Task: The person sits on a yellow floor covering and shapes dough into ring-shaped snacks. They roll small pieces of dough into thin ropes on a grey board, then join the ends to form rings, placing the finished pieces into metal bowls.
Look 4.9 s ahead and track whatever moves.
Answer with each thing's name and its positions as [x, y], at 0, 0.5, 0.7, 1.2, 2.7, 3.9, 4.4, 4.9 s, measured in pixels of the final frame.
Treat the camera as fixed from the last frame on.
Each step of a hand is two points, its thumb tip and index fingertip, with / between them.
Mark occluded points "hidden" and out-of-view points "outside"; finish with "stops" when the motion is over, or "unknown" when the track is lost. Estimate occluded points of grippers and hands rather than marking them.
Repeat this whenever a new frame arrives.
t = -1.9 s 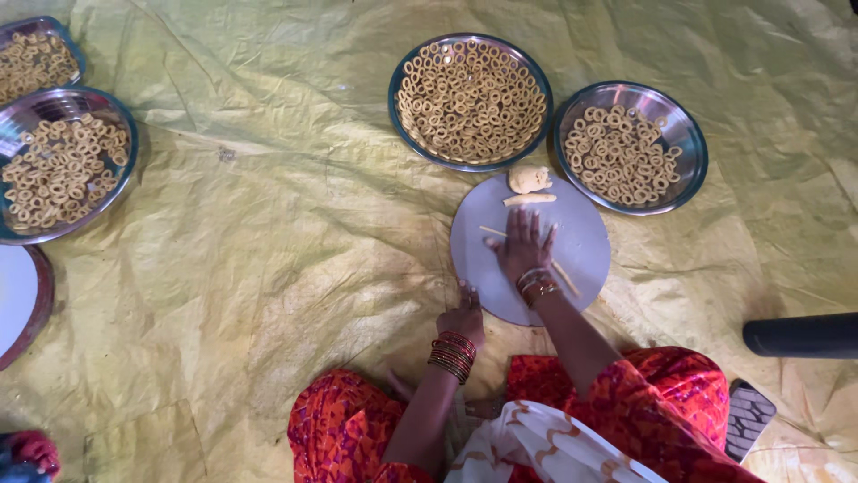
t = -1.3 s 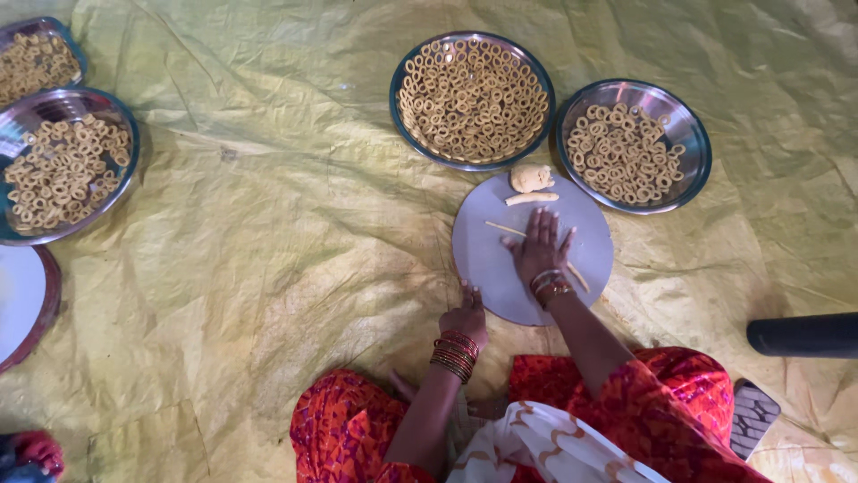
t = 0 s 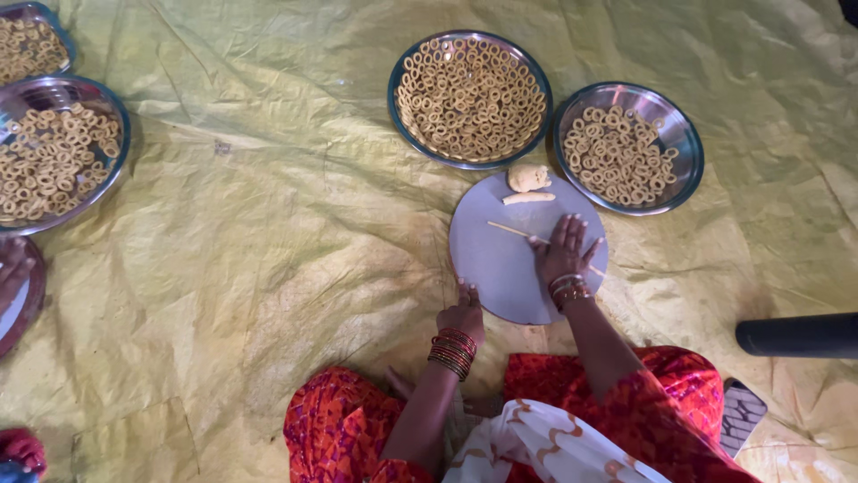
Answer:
long thin dough rope: [546, 243] [538, 256] [544, 242] [539, 258] [533, 268] [522, 271] [529, 270] [529, 268]
left hand: [470, 319]/[470, 283] [471, 318]/[468, 282] [468, 315]/[467, 282] [468, 321]/[466, 282] [485, 251]/[485, 242] [474, 254]/[473, 248] [473, 249]/[474, 247] [486, 255]/[477, 241]
right hand: [533, 238]/[569, 215] [516, 273]/[552, 245] [511, 234]/[546, 206] [472, 257]/[502, 225] [500, 268]/[502, 249] [496, 260]/[497, 246] [513, 252]/[510, 230] [512, 251]/[508, 232]

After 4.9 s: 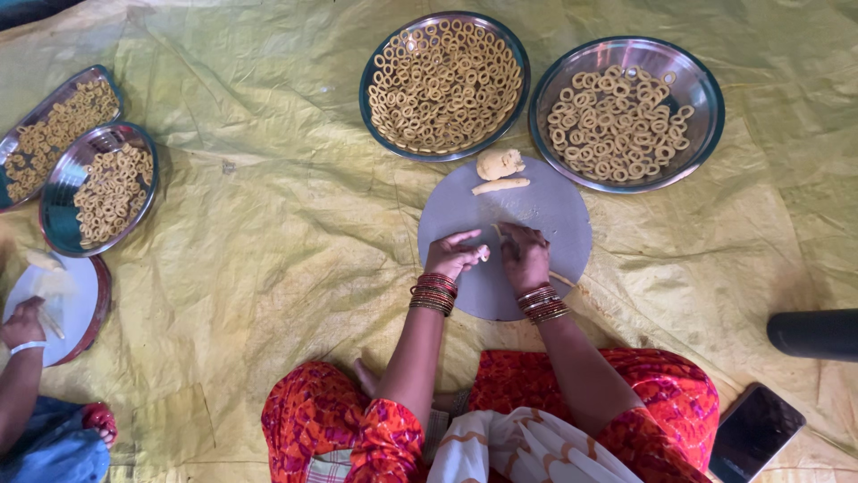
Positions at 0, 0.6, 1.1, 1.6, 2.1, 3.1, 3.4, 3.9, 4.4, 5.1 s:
long thin dough rope: [528, 263] [523, 259] [525, 264] [515, 257] [512, 248] [514, 243] [529, 246] stops
left hand: [483, 249]/[479, 234] [473, 242]/[478, 228] [483, 241]/[492, 225] [487, 242]/[484, 241] [481, 241]/[483, 228] [486, 249]/[487, 234] [483, 249]/[486, 233] [488, 248]/[486, 230] [485, 242]/[488, 223] [493, 244]/[494, 225]
right hand: [509, 244]/[502, 224] [493, 246]/[486, 246] [568, 209]/[563, 196] [512, 265]/[512, 242] [501, 246]/[504, 236] [498, 243]/[497, 233] [515, 235]/[512, 218] [519, 234]/[514, 213] [507, 237]/[499, 239] [592, 207]/[590, 190]

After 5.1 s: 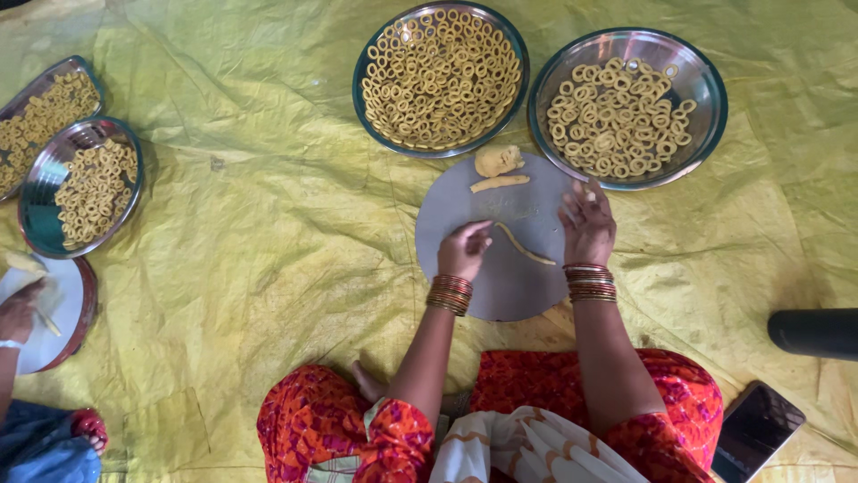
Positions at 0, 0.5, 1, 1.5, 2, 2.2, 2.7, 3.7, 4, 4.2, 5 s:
long thin dough rope: [521, 250] [528, 250] [524, 250] [532, 221] [536, 222] [533, 236] [544, 226] [540, 252] [542, 247] [542, 253] [539, 230]
left hand: [489, 242]/[490, 224] [496, 234]/[509, 222] [475, 280]/[452, 234] [465, 289]/[457, 246] [473, 262]/[470, 241] [476, 258]/[471, 241] [478, 257]/[473, 237] stops
right hand: [590, 205]/[588, 188] [552, 267]/[554, 250] [538, 261]/[548, 225] [500, 224]/[538, 183] [508, 226]/[548, 187] [508, 257]/[548, 214] [521, 230]/[568, 195] [495, 282]/[522, 233] [496, 272]/[526, 227] [496, 290]/[526, 243] [491, 237]/[525, 196]

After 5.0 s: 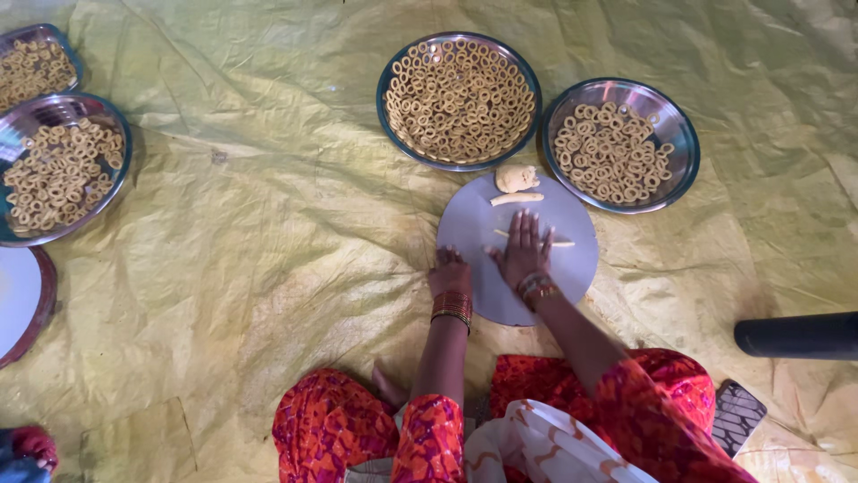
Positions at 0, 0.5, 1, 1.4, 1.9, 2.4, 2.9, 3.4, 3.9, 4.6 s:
long thin dough rope: [534, 240] [534, 248] [535, 254] [530, 262] [531, 257] [534, 247] [533, 251] [530, 255] [529, 266] [523, 252]
right hand: [488, 246]/[519, 211] [479, 247]/[507, 214] [481, 268]/[507, 226] [481, 300]/[507, 255] [483, 290]/[511, 247] [490, 259]/[519, 220] [478, 256]/[501, 218] [474, 275]/[489, 227] [475, 302]/[486, 251] [552, 201]/[542, 193]

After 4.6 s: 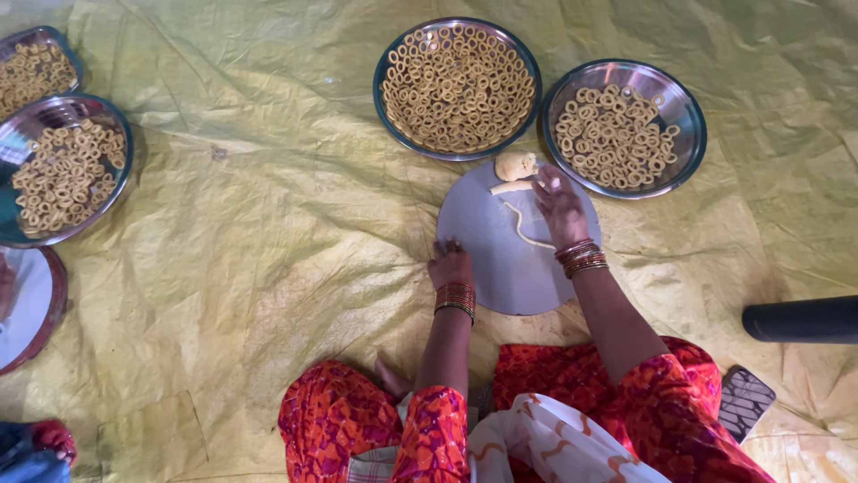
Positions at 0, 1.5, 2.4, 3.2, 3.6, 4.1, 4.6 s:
long thin dough rope: [524, 237] [520, 251] [528, 221] [529, 219] [529, 210] [527, 236] [526, 240]
right hand: [553, 185]/[544, 176] [499, 296]/[517, 250] [535, 235]/[569, 202] [514, 242]/[542, 202] [512, 222]/[544, 187] [515, 283]/[539, 238] [512, 278]/[536, 236]

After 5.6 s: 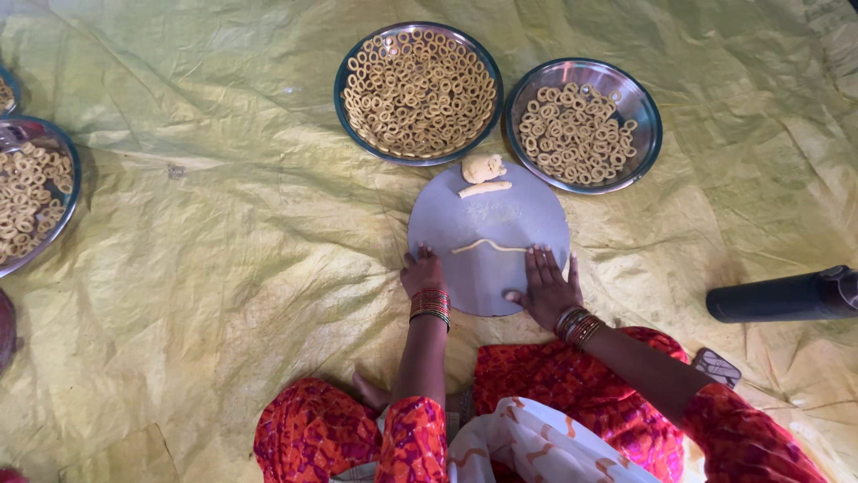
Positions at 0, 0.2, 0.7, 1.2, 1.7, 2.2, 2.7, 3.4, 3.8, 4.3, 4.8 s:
long thin dough rope: [504, 248] [505, 231] [505, 235] [502, 237] [500, 216] [503, 204] [499, 223] [483, 227] [486, 236] [482, 254] [476, 257]
left hand: [430, 263]/[428, 248] [430, 260]/[426, 248] [430, 266]/[425, 250] [428, 265]/[425, 251] [427, 266]/[422, 251] [428, 268]/[423, 249] [425, 265]/[420, 250] [439, 240]/[438, 230] [449, 247]/[445, 242] [448, 244]/[449, 238] [448, 241]/[442, 236]
right hand: [506, 289]/[530, 245] [512, 243]/[542, 207] [510, 263]/[538, 228] [507, 277]/[532, 238] [531, 241]/[564, 209] [499, 224]/[528, 189] [522, 236]/[539, 212] [500, 242]/[503, 219] [478, 261]/[479, 230] [469, 261]/[461, 247] [459, 264]/[456, 251]

